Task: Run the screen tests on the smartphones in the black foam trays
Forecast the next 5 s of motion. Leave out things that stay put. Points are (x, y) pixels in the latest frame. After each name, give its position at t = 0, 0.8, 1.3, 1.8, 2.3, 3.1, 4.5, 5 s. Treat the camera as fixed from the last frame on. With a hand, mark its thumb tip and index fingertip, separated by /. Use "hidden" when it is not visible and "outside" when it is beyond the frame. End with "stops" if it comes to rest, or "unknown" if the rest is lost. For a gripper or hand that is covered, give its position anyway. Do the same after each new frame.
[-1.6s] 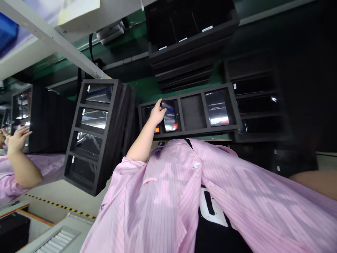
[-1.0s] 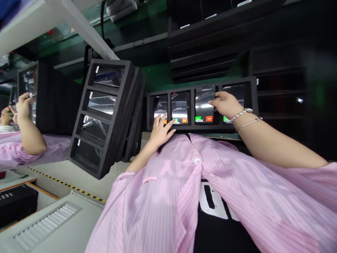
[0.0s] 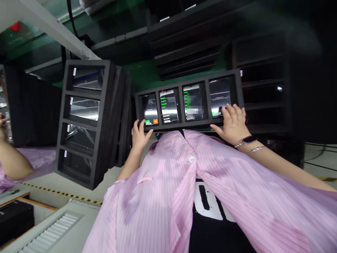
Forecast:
left hand: (152, 129)/(143, 121) (169, 122)/(164, 114) (169, 117)/(163, 106) (167, 116)/(162, 106) (149, 120)/(141, 112) (151, 83)/(151, 87) (151, 99)/(150, 92) (166, 121)/(163, 114)
right hand: (210, 125)/(217, 108) (194, 121)/(197, 110) (189, 116)/(192, 104) (185, 121)/(185, 109) (209, 117)/(217, 102) (205, 74)/(208, 79) (217, 114)/(213, 109) (213, 119)/(215, 106)

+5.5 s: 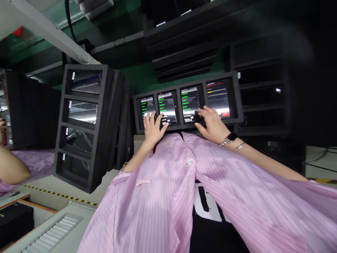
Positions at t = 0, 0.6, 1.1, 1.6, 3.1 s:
left hand: (167, 124)/(163, 114) (148, 127)/(140, 119) (138, 122)/(129, 114) (148, 130)/(142, 121) (167, 127)/(162, 116)
right hand: (195, 123)/(194, 114) (223, 115)/(234, 100) (240, 107)/(238, 109) unknown

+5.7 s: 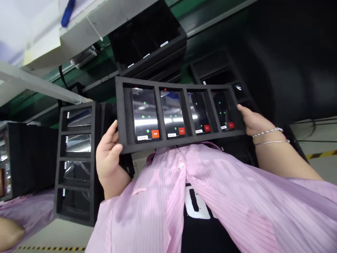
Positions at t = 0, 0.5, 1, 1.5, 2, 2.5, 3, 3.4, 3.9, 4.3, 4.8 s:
black foam tray with four phone slots: (182, 113) (223, 106) (248, 93) (231, 82) (227, 80) (226, 82) (222, 84) stops
black smartphone: (199, 112) (241, 107) (252, 83) (233, 88) (228, 88) (225, 91) stops
left hand: (121, 142)/(116, 122) (161, 67)/(163, 67) (214, 86)/(210, 86) (170, 122)/(170, 120) (147, 135)/(145, 130) (148, 134)/(145, 128) (146, 131)/(140, 124) (145, 128)/(136, 122) (158, 123)/(152, 113) (163, 122)/(160, 111) (149, 145)/(141, 139)
right hand: (235, 106)/(228, 111) (276, 138)/(271, 136) (264, 126)/(272, 125) (238, 119)/(239, 118) (239, 119)/(231, 122) (238, 119)/(228, 123) (224, 120)/(225, 120) (199, 127)/(197, 121) (174, 129)/(177, 117) (175, 129)/(178, 119) (197, 129)/(196, 117)

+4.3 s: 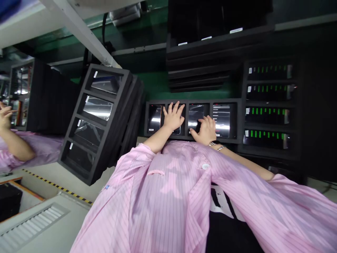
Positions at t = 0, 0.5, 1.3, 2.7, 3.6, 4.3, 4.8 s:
left hand: (181, 117)/(183, 104) (157, 133)/(152, 124) (170, 130)/(168, 123) (169, 135)/(167, 125) (171, 105)/(163, 90) (173, 125)/(168, 115) (164, 123)/(155, 112)
right hand: (191, 129)/(197, 119) (214, 138)/(219, 126) (199, 137)/(201, 131) (213, 127)/(220, 115) (204, 114)/(211, 100) (189, 130)/(190, 118) (202, 128)/(207, 118)

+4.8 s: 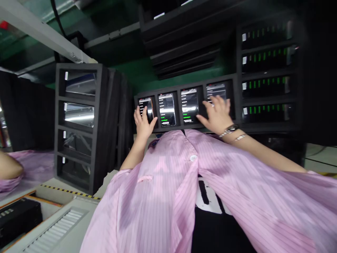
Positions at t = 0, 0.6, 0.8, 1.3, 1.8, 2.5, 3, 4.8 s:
left hand: (157, 117)/(147, 107) (152, 119)/(143, 111) (164, 124)/(157, 112) (173, 125)/(170, 114) (173, 125)/(170, 115) (156, 124)/(148, 114) (155, 126)/(151, 119) (158, 129)/(148, 120)
right hand: (198, 116)/(202, 103) (200, 120)/(204, 106) (196, 126)/(198, 114) (194, 125)/(197, 112) (193, 125)/(199, 109) (210, 124)/(219, 110) (215, 120)/(226, 107) unknown

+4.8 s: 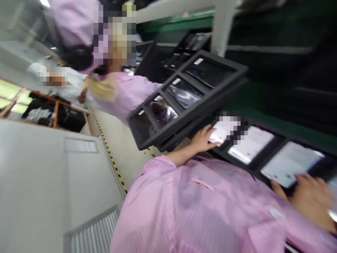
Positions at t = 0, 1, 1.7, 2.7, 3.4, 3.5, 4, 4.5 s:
blue pen cap: hidden hidden outside hidden outside (333, 184) (235, 124) (210, 124)
left hand: (218, 145)/(215, 130) (221, 139)/(220, 127) (221, 113)/(215, 104) (216, 108)/(211, 99) (332, 181)/(335, 175) (334, 190)/(315, 182) (239, 126)/(229, 130) (217, 124)/(214, 120)

